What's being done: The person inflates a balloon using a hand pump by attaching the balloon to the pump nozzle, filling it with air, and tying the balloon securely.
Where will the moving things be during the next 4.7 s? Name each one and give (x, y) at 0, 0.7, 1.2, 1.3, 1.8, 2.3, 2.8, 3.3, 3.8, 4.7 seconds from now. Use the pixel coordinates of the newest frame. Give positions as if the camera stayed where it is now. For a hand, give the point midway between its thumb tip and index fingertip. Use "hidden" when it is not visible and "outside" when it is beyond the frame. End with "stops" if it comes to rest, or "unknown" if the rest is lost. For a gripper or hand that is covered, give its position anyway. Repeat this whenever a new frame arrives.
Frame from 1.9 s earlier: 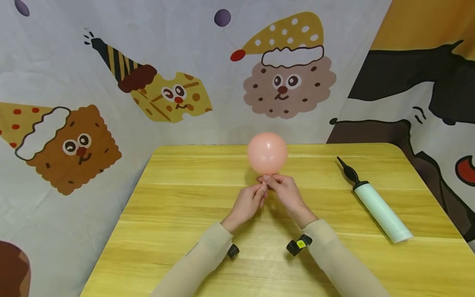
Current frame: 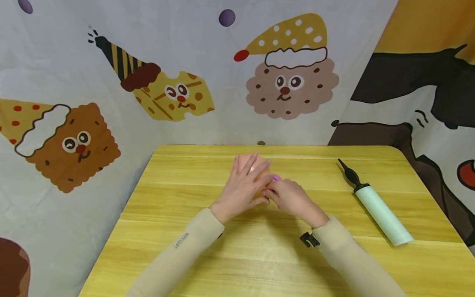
inflated peach balloon: (251, 166) (224, 181) (225, 186) (226, 186) (226, 184) (230, 183) (231, 184) (222, 178) (242, 203) (247, 210)
left hand: (272, 191) (258, 187) (256, 201) (260, 204) (259, 196) (262, 204) (264, 203) (257, 185) (262, 187) (262, 192)
right hand: (266, 196) (275, 201) (272, 206) (272, 207) (267, 204) (273, 205) (283, 208) (294, 200) (291, 165) (285, 148)

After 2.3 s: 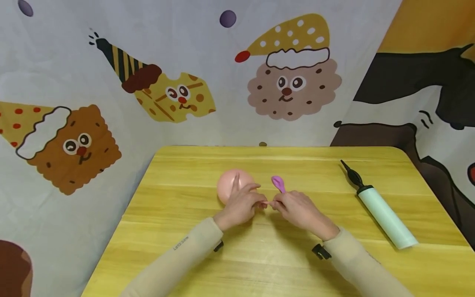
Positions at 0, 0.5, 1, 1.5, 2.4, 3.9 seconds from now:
inflated peach balloon: (232, 185) (232, 185) (223, 180) (244, 205) (248, 213) (260, 196)
left hand: (264, 206) (266, 205) (258, 187) (264, 189) (264, 194) (257, 160)
right hand: (274, 208) (285, 210) (296, 203) (293, 167) (286, 150) (273, 174)

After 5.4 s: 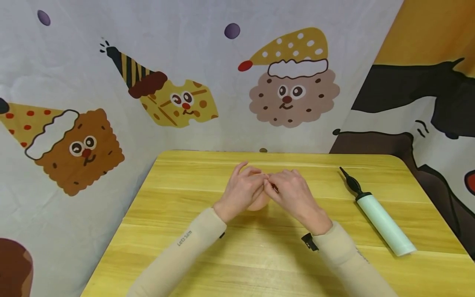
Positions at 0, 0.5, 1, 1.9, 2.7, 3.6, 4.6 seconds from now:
inflated peach balloon: (257, 199) (257, 206) (256, 215) (257, 217) (256, 221) (256, 217) (266, 224)
left hand: (270, 182) (266, 181) (266, 186) (265, 186) (264, 188) (265, 186) (280, 192)
right hand: (271, 186) (273, 176) (266, 183) (268, 185) (268, 190) (267, 185) (285, 192)

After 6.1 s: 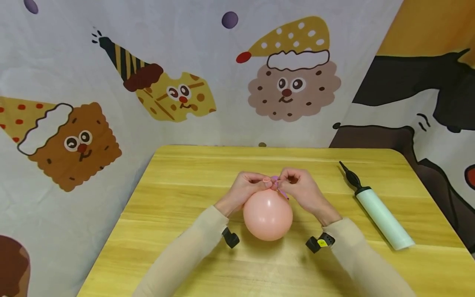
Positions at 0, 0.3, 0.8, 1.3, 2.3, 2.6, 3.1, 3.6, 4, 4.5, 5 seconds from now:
inflated peach balloon: (268, 214) (268, 212) (266, 215) (263, 217) (251, 224) (255, 220) (261, 213) (262, 208) (271, 205) (268, 196) (265, 195)
left hand: (275, 183) (275, 182) (272, 180) (268, 181) (270, 187) (269, 185) (268, 180) (264, 176) (268, 174) (259, 168) (253, 164)
right hand: (281, 187) (283, 182) (282, 183) (280, 185) (273, 190) (276, 188) (277, 185) (277, 185) (274, 181) (279, 188) (275, 191)

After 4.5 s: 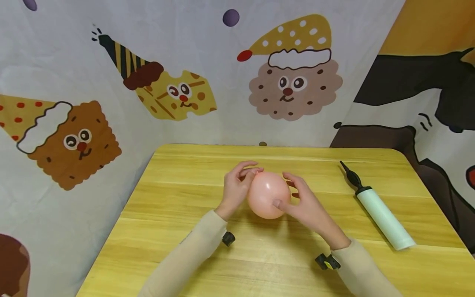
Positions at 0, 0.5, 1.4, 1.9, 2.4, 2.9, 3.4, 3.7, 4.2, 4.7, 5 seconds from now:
inflated peach balloon: (269, 196) (266, 196) (254, 182) (210, 170) (196, 170) (194, 171) (194, 162) (199, 165) stops
left hand: (259, 168) (253, 164) (247, 173) (208, 155) (191, 155) (186, 153) (195, 154) (224, 162) (269, 188) (287, 194) (289, 194)
right hand: (280, 187) (276, 191) (276, 179) (293, 177) (300, 180) (305, 182) (316, 186) (326, 189) (354, 192) (373, 195) (376, 197)

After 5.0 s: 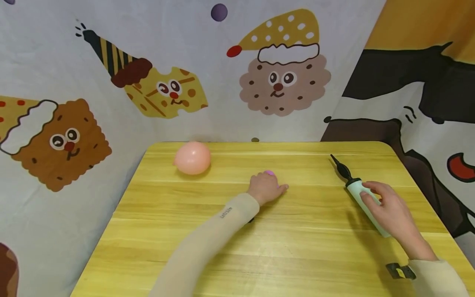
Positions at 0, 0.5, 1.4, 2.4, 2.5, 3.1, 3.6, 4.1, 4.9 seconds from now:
uninflated magenta balloon: (270, 175) (274, 175) (274, 171) (245, 177) (243, 177) (245, 173) (246, 169) stops
mint green hand pump: (367, 203) (367, 203) (367, 203) (367, 203) (364, 201) (362, 201) (351, 200) (324, 208) (305, 217)
left hand: (282, 188) (283, 187) (277, 180) (244, 178) (244, 177) (244, 171) (245, 167) stops
right hand: (365, 188) (369, 191) (372, 192) (367, 196) (366, 197) (367, 206) (355, 195) (324, 202) (302, 215)

